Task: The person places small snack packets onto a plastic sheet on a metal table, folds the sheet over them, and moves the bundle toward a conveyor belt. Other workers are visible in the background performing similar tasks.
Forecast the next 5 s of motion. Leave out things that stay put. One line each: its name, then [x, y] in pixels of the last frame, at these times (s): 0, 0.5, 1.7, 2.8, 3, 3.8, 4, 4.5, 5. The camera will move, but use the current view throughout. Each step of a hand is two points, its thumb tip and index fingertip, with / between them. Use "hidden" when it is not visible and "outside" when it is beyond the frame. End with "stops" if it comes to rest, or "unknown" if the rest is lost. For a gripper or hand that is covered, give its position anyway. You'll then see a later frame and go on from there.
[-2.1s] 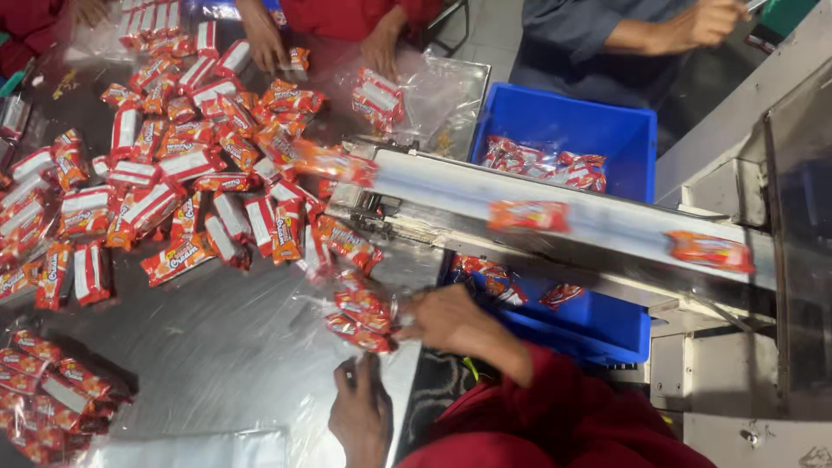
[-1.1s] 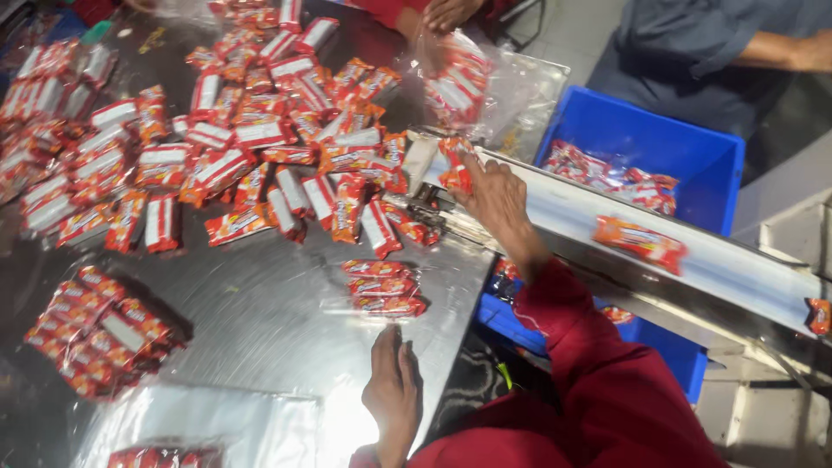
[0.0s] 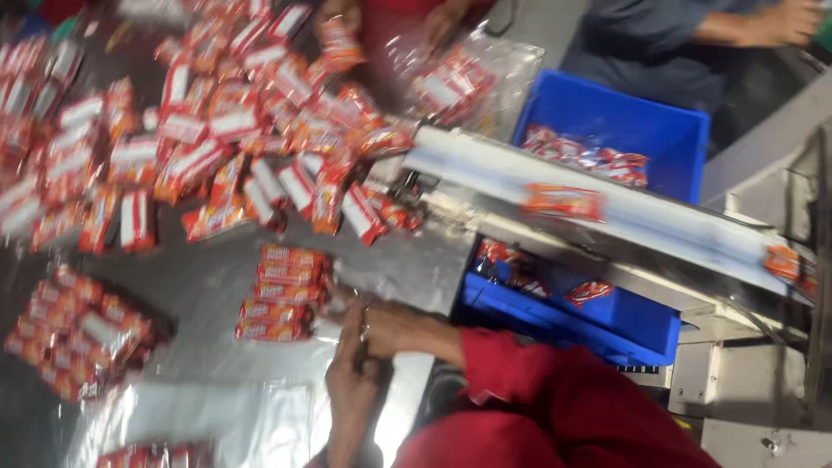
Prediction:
clear plastic bag: [306, 296] [322, 301] [319, 314] [321, 304] [314, 305] [189, 279] [127, 288] stops
bunch of three orange snack packets: [291, 273] [291, 273] [291, 273] [291, 273] [291, 273] [168, 255] [112, 256] stops
pair of orange snack packets: [276, 321] [276, 321] [276, 321] [276, 321] [276, 321] [139, 288] [78, 291] stops
bunch of three orange snack packets: hidden hidden [373, 312] [358, 283] [358, 283] [223, 278] [160, 288] stops
pair of orange snack packets: hidden hidden hidden [417, 234] [397, 326] [192, 312] [125, 323] stops
bunch of three orange snack packets: hidden hidden hidden hidden hidden hidden hidden [468, 183] [484, 148]
left hand: [371, 368]/[360, 314] [373, 367]/[351, 315] [404, 364]/[389, 318] [383, 346]/[360, 314] [391, 347]/[357, 305] [328, 416]/[315, 406] [300, 425]/[295, 418] [305, 425]/[303, 421] [303, 424]/[302, 420]
right hand: [369, 349]/[357, 329] [431, 162]/[422, 137] [402, 326]/[389, 284] [431, 249]/[417, 210] [401, 321]/[400, 293] [307, 348]/[278, 299] [336, 354]/[305, 330] [487, 200]/[484, 167] [479, 190]/[485, 143]

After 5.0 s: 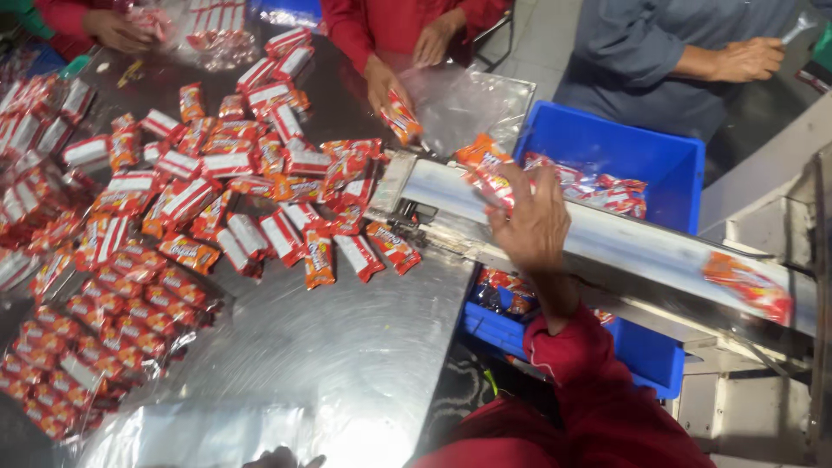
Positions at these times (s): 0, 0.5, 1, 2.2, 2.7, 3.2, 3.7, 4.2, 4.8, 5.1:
clear plastic bag: hidden [260, 415] [219, 418] [326, 349] [367, 316] [355, 311] [359, 323] [324, 325] [327, 321] [333, 311]
bunch of three orange snack packets: [490, 172] [357, 311] [340, 329] [334, 346] [295, 296] stops
pair of orange snack packets: hidden hidden hidden hidden hidden [506, 195] [382, 336] [293, 342] stops
bunch of three orange snack packets: hidden hidden hidden hidden hidden hidden hidden hidden [412, 176] [435, 156]
left hand: [298, 438]/[297, 435] [293, 446]/[288, 445] [301, 426]/[297, 418] [398, 405]/[391, 354] [400, 371]/[393, 335] [379, 365]/[369, 343] [405, 369]/[385, 321] [367, 371]/[346, 319] [372, 349]/[364, 325] [370, 365]/[365, 328]
right hand: [484, 211]/[491, 167] [400, 321]/[376, 287] [399, 334]/[384, 286] [370, 349]/[360, 313] [456, 284]/[456, 257] [500, 244]/[497, 201] [410, 366]/[406, 309] [416, 322]/[400, 297] [430, 204]/[418, 170] [441, 190]/[439, 143]

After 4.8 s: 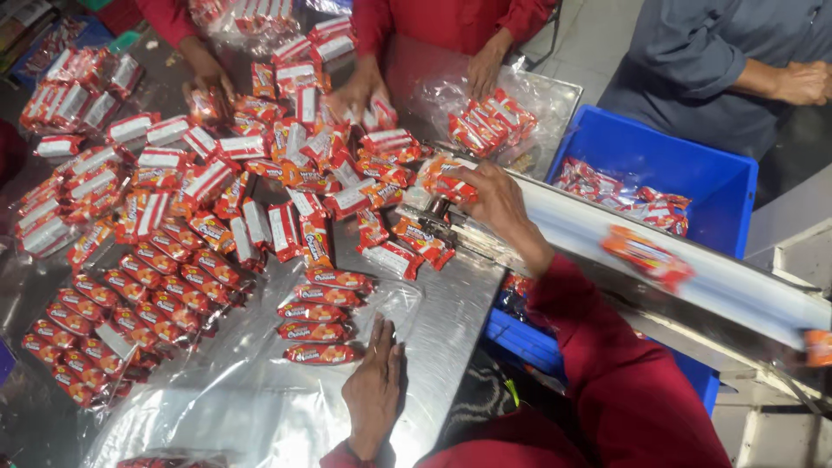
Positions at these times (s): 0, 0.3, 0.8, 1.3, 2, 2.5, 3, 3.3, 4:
clear plastic bag: [351, 319] [358, 309] [351, 323] [358, 311] [360, 308] [365, 322] [247, 289] stops
bunch of three orange snack packets: [325, 295] [325, 295] [325, 295] [325, 295] [325, 295] [328, 295] [231, 251] stops
pair of orange snack packets: [317, 342] [317, 342] [317, 342] [317, 342] [317, 342] [315, 342] [197, 285] stops
bunch of three orange snack packets: [449, 179] [476, 161] [393, 314] [391, 295] [391, 295] [402, 299] [281, 284] stops
pair of orange snack packets: hidden hidden hidden [505, 206] [415, 333] [403, 345] [248, 321] stops
bunch of orange snack packets: hidden hidden hidden hidden hidden hidden hidden [548, 224] [563, 206]
left hand: [393, 352]/[387, 326] [390, 368]/[388, 329] [419, 379]/[405, 322] [407, 346]/[393, 331] [428, 378]/[409, 327] [405, 386]/[385, 348] [356, 422]/[343, 408] [359, 419]/[352, 411] [362, 397]/[358, 387]
right hand: [464, 210]/[455, 173] [477, 196]/[480, 148] [400, 323]/[411, 282] [514, 228]/[513, 189] [425, 354]/[436, 314] [428, 361]/[438, 316] [392, 361]/[371, 324] [547, 239]/[552, 201] [563, 244]/[573, 200]

